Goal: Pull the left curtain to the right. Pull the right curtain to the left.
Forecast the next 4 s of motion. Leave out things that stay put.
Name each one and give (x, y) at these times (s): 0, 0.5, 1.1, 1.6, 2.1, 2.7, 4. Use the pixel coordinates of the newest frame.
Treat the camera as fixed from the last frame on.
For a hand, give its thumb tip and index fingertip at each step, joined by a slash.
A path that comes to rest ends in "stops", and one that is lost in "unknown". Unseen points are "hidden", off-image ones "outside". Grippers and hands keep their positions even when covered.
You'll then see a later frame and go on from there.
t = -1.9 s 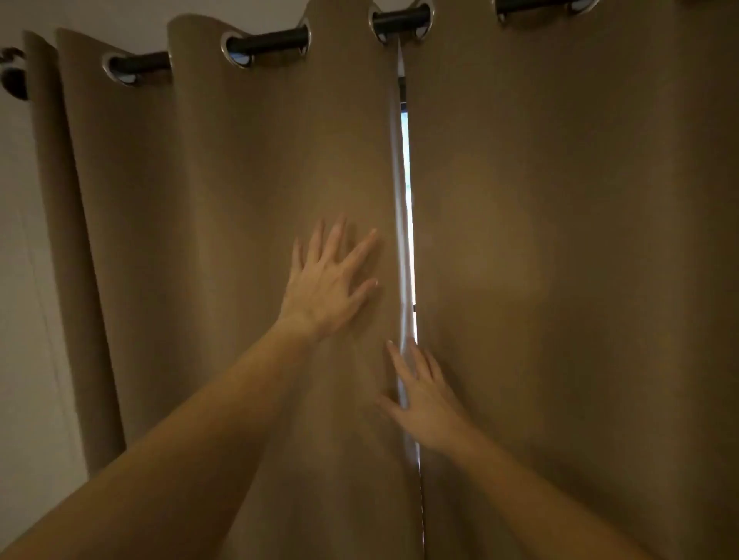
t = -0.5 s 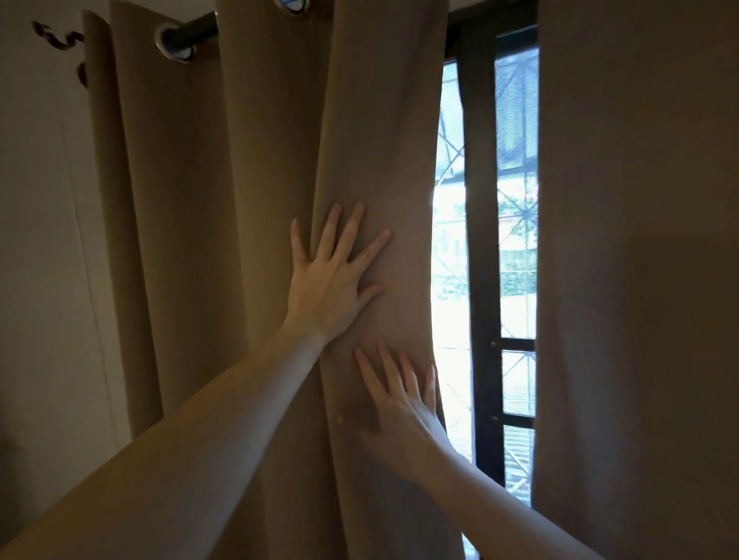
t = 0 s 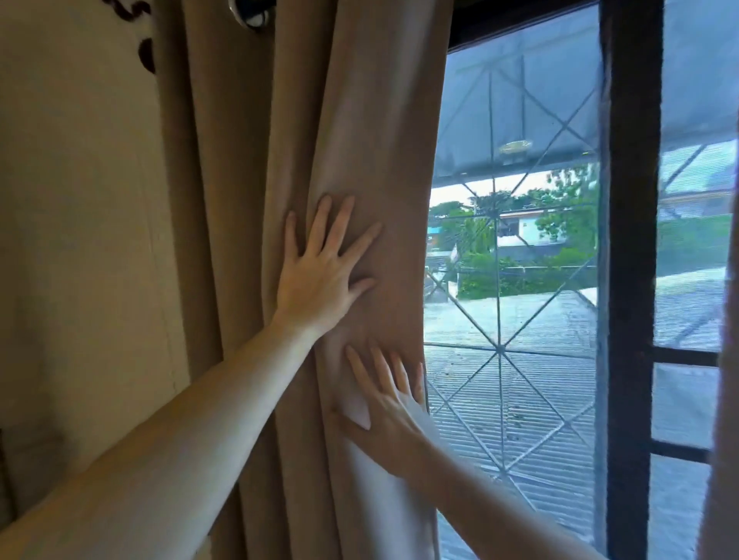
brown grommet curtain panel: (312, 266) (252, 274) (223, 277) (196, 276) (182, 278) (195, 298) (232, 287)
left hand: (377, 272)/(376, 215) (299, 274)/(294, 224) (244, 274)/(236, 230) (218, 267)/(211, 227) (211, 269)/(202, 229) (233, 284)/(226, 243) (457, 284)/(452, 225)
right hand: (334, 412)/(352, 346) (259, 397)/(277, 338) (218, 389)/(226, 338) (187, 370)/(202, 325) (177, 372)/(196, 329) (209, 395)/(225, 345) (440, 437)/(456, 372)

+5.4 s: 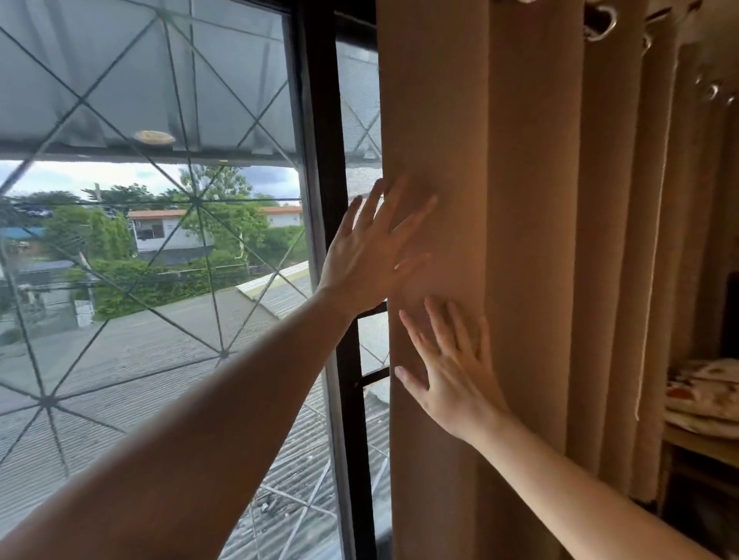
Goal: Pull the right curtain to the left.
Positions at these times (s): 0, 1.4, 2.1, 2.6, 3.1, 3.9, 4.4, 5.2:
brown grommet curtain panel: (514, 277) (577, 235) (595, 228) (616, 226) (618, 223) (625, 218) (625, 223) (658, 244)
left hand: (427, 246)/(428, 191) (549, 219)/(547, 176) (583, 213)/(581, 175) (604, 209)/(600, 174) (612, 207)/(610, 172) (619, 198)/(613, 165) (616, 206)/(614, 172) (624, 224)/(619, 185)
right hand: (398, 366)/(408, 311) (509, 306)/(513, 273) (547, 290)/(549, 261) (575, 281)/(574, 254) (583, 270)/(580, 247) (590, 263)/(589, 239) (589, 271)/(589, 247) (598, 309)/(591, 277)

